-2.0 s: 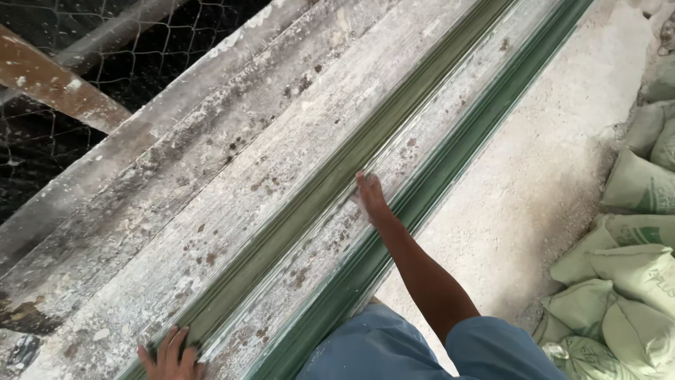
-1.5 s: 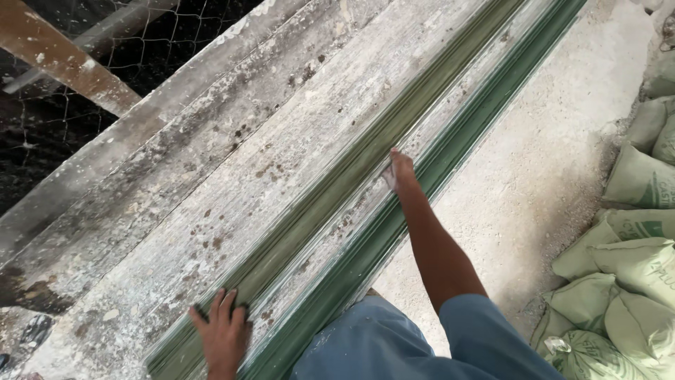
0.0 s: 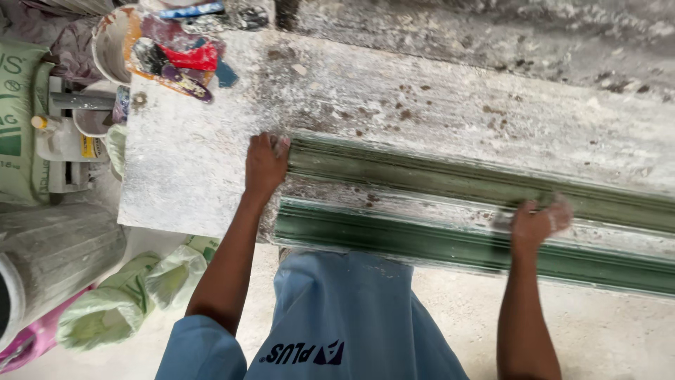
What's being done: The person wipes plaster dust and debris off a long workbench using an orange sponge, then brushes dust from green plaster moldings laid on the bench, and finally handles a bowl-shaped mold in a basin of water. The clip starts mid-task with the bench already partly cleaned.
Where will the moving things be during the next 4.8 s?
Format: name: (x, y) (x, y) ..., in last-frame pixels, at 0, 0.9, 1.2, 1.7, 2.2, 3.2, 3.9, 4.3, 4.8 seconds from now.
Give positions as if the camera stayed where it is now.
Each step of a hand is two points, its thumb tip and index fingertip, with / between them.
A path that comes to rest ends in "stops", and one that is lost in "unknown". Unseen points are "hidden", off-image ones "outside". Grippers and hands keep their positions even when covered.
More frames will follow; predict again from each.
olive-green cornice mold: (496, 186) (469, 183) stops
wide yellow paintbrush with wooden handle: hidden outside outside outside outside outside (211, 106) (319, 245) (525, 299)
pile of colored plastic scrapers: (177, 57) (177, 57) (177, 57) (203, 65) (184, 62) stops
left hand: (288, 140)/(274, 143) (230, 129)/(208, 91) (192, 75)/(162, 30) outside outside outside (224, 101)/(234, 87) (316, 265)/(345, 265) (495, 283)/(517, 290)
right hand: (533, 192)/(568, 186) (225, 106)/(238, 89) (250, 102)/(271, 77) (211, 113)/(217, 88) (226, 80)/(230, 58) (253, 124)/(259, 118) (366, 216)/(368, 208) (404, 290)/(404, 280) (483, 330)/(480, 311)

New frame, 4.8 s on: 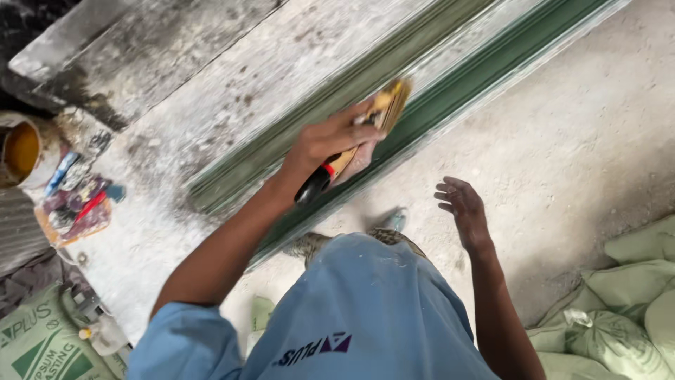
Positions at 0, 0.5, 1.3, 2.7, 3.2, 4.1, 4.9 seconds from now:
wide yellow paintbrush with wooden handle: (361, 135) outside outside outside outside outside (326, 57)
left hand: (367, 146)/(374, 134) outside outside outside outside outside (334, 84)/(337, 70)
right hand: (453, 188)/(445, 177) (575, 125)/(563, 120) outside outside outside outside (416, 58)/(403, 63)

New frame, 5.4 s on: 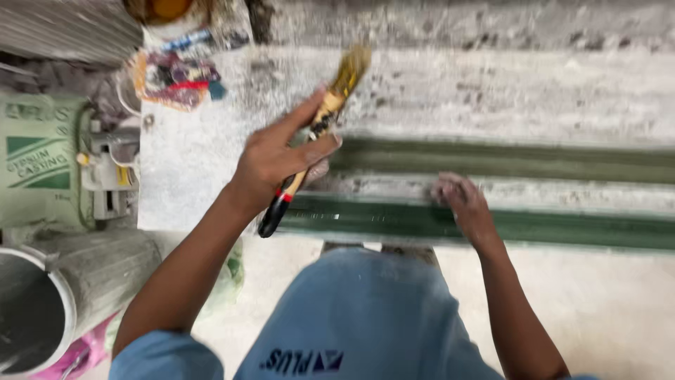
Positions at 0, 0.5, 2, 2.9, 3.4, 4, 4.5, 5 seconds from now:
wide yellow paintbrush with wooden handle: (322, 125) (313, 139) (409, 219) outside outside outside outside outside
left hand: (323, 153)/(330, 139) (307, 138)/(316, 113) (400, 229)/(398, 212) outside outside outside outside outside
right hand: (447, 189)/(443, 179) (455, 232)/(453, 222) (468, 334)/(464, 319) (661, 328)/(651, 314) outside outside outside outside

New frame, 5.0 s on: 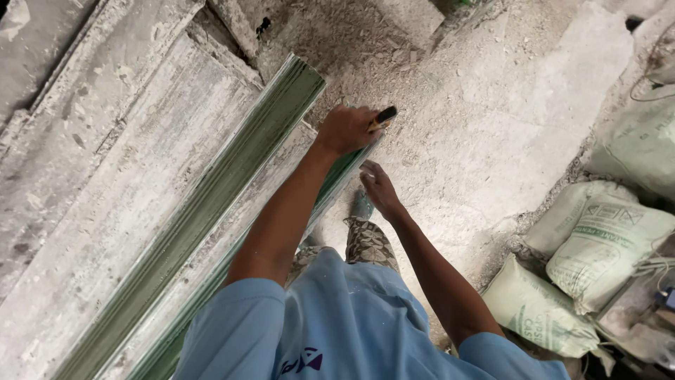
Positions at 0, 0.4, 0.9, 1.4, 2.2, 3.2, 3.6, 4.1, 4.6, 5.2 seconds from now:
wide yellow paintbrush with wooden handle: (378, 121) (354, 77) (258, 210) (130, 354) outside outside outside outside outside (217, 263)
left hand: (385, 130)/(381, 118) (371, 77)/(368, 62) (265, 214)/(256, 203) (129, 358)/(123, 351) outside outside outside outside outside (226, 267)/(229, 256)
right hand: (357, 167)/(356, 155) (362, 159)/(358, 153) (363, 155)/(358, 148) (183, 303)/(180, 300) outside outside outside outside outside (279, 324)/(282, 312)

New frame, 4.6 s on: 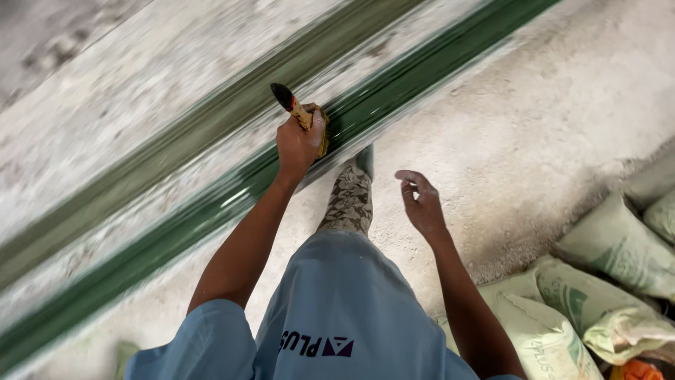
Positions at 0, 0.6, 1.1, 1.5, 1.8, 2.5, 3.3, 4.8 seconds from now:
wide yellow paintbrush with wooden handle: (304, 116) outside outside outside outside (501, 13) (204, 173) (15, 294)
left hand: (318, 115)/(313, 110) outside outside outside outside (508, 12)/outside (215, 175)/(211, 180) (26, 298)/(17, 286)
right hand: (405, 181)/(401, 174) (524, 96)/(518, 93) outside outside outside outside (290, 142)/(284, 141) (183, 202)/(208, 191)

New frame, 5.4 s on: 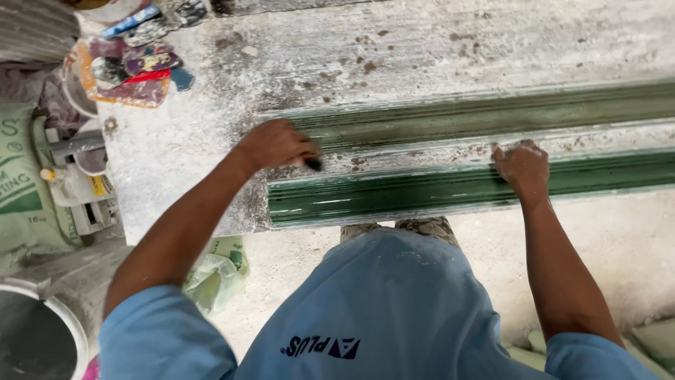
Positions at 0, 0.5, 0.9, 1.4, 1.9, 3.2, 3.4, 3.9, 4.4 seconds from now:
wide yellow paintbrush with wooden handle: (306, 156) (470, 135) (582, 115) outside outside outside outside outside outside
left hand: (301, 165)/(312, 153) (459, 144)/(471, 135) (570, 127)/(587, 112) outside outside outside outside outside outside
right hand: (491, 147)/(513, 157) (485, 154)/(506, 150) (540, 169)/(544, 154) outside outside outside outside outside outside

